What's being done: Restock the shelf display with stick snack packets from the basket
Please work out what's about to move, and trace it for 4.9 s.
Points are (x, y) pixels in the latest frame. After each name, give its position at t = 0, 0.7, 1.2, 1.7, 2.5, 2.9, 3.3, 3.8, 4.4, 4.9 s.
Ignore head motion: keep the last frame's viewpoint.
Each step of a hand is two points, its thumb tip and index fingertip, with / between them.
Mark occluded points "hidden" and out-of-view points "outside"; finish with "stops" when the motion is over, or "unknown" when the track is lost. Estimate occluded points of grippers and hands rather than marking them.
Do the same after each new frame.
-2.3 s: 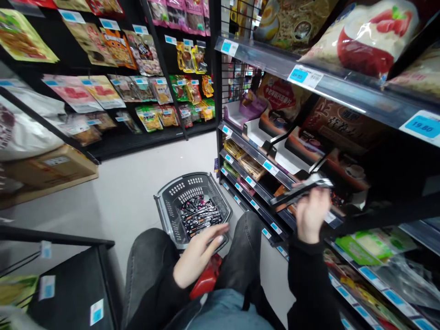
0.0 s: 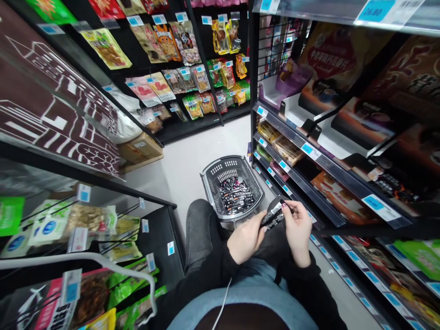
bunch of black stick packets: (274, 215) (273, 216) (272, 214) (272, 215) (266, 228) (264, 230) (257, 220) (233, 195) hidden hidden
left hand: (264, 227)/(268, 212) (254, 230)/(259, 214) (251, 226)/(256, 218) (257, 225)/(257, 229) (262, 255)/(263, 253) (256, 265)/(263, 248) (243, 236)/(246, 226) (227, 198)/(223, 195) (246, 226)/(250, 217) (250, 229)/(255, 222)
right hand: (283, 206)/(282, 203) (289, 202)/(289, 200) (291, 198)/(292, 196) (290, 202)/(290, 197) (274, 204)/(275, 202) (276, 200)/(277, 204) (273, 202)/(274, 204) (299, 203)/(297, 203) (370, 168)/(371, 163) (389, 164)/(394, 159)

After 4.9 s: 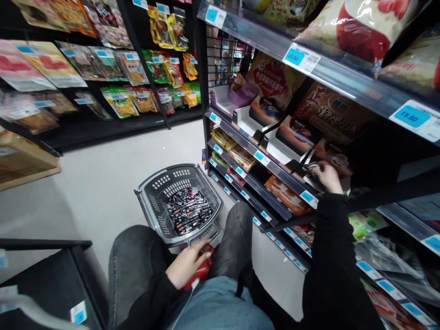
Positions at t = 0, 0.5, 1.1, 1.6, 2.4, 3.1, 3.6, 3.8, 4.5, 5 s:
bunch of black stick packets: (311, 169) (245, 217) (229, 228) (217, 244) (217, 250) (224, 233) (206, 262) (213, 241) (207, 258) (222, 223)
left hand: (207, 252)/(212, 241) (222, 238)/(221, 213) (209, 240)/(212, 229) (200, 262)/(202, 250) (205, 259)/(209, 249) (214, 247)/(219, 236) (217, 234)/(216, 233) (217, 232)/(214, 238) (216, 258)/(216, 251) (199, 245)/(202, 237)
right hand: (313, 168)/(315, 165) (277, 200)/(257, 193) (244, 223)/(245, 206) (241, 229)/(234, 223) (235, 236)/(226, 234) (227, 236)/(232, 223) (224, 230)/(218, 218) (224, 228)/(218, 218) (219, 227)/(218, 223) (242, 203)/(244, 198)

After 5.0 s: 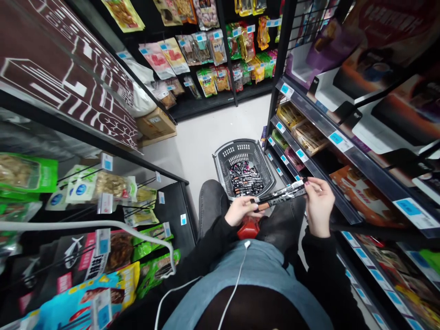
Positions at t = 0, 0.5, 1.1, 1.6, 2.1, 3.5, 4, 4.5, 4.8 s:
bunch of black stick packets: (280, 195) (245, 183) hidden hidden hidden hidden hidden hidden hidden
bunch of black stick packets: hidden hidden (414, 162) outside (278, 198) (262, 210) (262, 227) (266, 219) (276, 204)
left hand: (259, 206)/(261, 201) (237, 182)/(238, 186) (253, 209)/(253, 205) (265, 207)/(268, 203) (274, 208)/(277, 190) (268, 200)/(262, 200) (277, 210)/(271, 206) (266, 229)/(273, 208) (260, 214)/(266, 200)
right hand: (307, 183)/(309, 178) (320, 198)/(317, 196) (408, 172)/(424, 169) outside (295, 188)/(300, 176) (274, 200)/(271, 197) (276, 196)/(276, 199) (274, 193)/(275, 196) (292, 187)/(292, 188)

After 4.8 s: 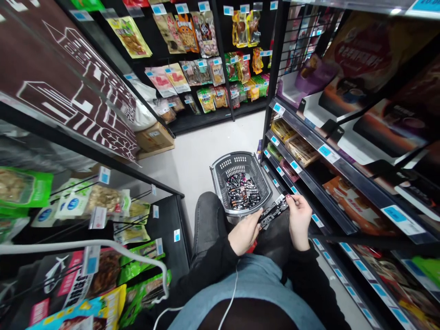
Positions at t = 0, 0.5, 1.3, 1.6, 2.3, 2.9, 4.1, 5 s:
bunch of black stick packets: (272, 214) (275, 221) (276, 220) (248, 198) hidden hidden hidden hidden
bunch of black stick packets: hidden hidden hidden hidden (399, 172) outside (277, 210) (272, 210)
left hand: (258, 225)/(263, 210) (264, 244)/(270, 227) (259, 241)/(263, 225) (236, 198)/(236, 195) (244, 225)/(245, 220) (262, 215)/(266, 207) (277, 208)/(273, 208) (273, 210)/(267, 215)
right hand: (288, 197)/(287, 198) (293, 199)/(293, 201) (295, 196)/(291, 203) (302, 202)/(298, 203) (401, 180)/(409, 177) outside (288, 207)/(284, 212) (283, 207)/(277, 207)

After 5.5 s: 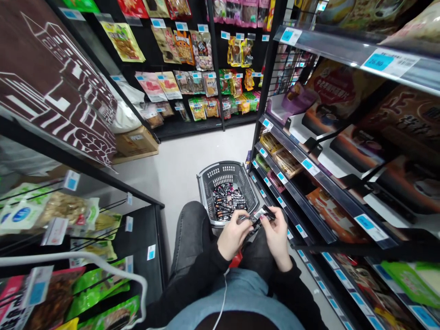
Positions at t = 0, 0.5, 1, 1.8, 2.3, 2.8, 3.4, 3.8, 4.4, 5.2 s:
bunch of black stick packets: (255, 223) (258, 234) (248, 226) (227, 206) hidden hidden hidden hidden hidden hidden
bunch of black stick packets: hidden hidden hidden hidden hidden outside (261, 202) (253, 220) (249, 221) (245, 225)
left hand: (251, 226)/(252, 228) (256, 259)/(256, 253) (233, 234)/(234, 229) (218, 212)/(216, 210) (236, 225)/(239, 221) (242, 228)/(248, 222) (248, 216)/(251, 207) (233, 235)/(241, 227) (229, 218)/(230, 219) (236, 232)/(241, 221)
right hand: (263, 216)/(265, 210) (266, 211)/(268, 215) (258, 216)/(268, 210) (329, 198)/(324, 198) (366, 190)/(368, 186) (439, 188)/outside (277, 196)/(289, 184) (274, 214)/(274, 201) (276, 224)/(273, 225) (268, 218)/(266, 211)

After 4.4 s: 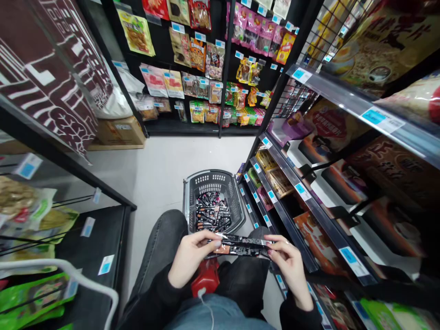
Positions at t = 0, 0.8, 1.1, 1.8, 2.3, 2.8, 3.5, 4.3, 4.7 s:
bunch of black stick packets: (242, 246) (237, 250) (240, 251) (240, 269) (252, 261) (233, 225) hidden hidden hidden
brown and white cardboard display box: (386, 235) (386, 235) (386, 235) (386, 235) (386, 235) (386, 235) (386, 231) (404, 222) (353, 174)
left hand: (221, 241)/(220, 241) (227, 258)/(232, 244) (234, 256)/(232, 260) (247, 276)/(247, 269) (234, 303)/(247, 271) (217, 227)/(217, 223) (200, 242)/(200, 240) stops
right hand: (270, 252)/(266, 253) (263, 245)/(261, 237) (263, 235)/(262, 228) (254, 229)/(255, 228) (266, 228)/(267, 227) (269, 235)/(267, 233) (358, 236)/(358, 238) (367, 228)/(369, 232) (330, 180)/(328, 182)

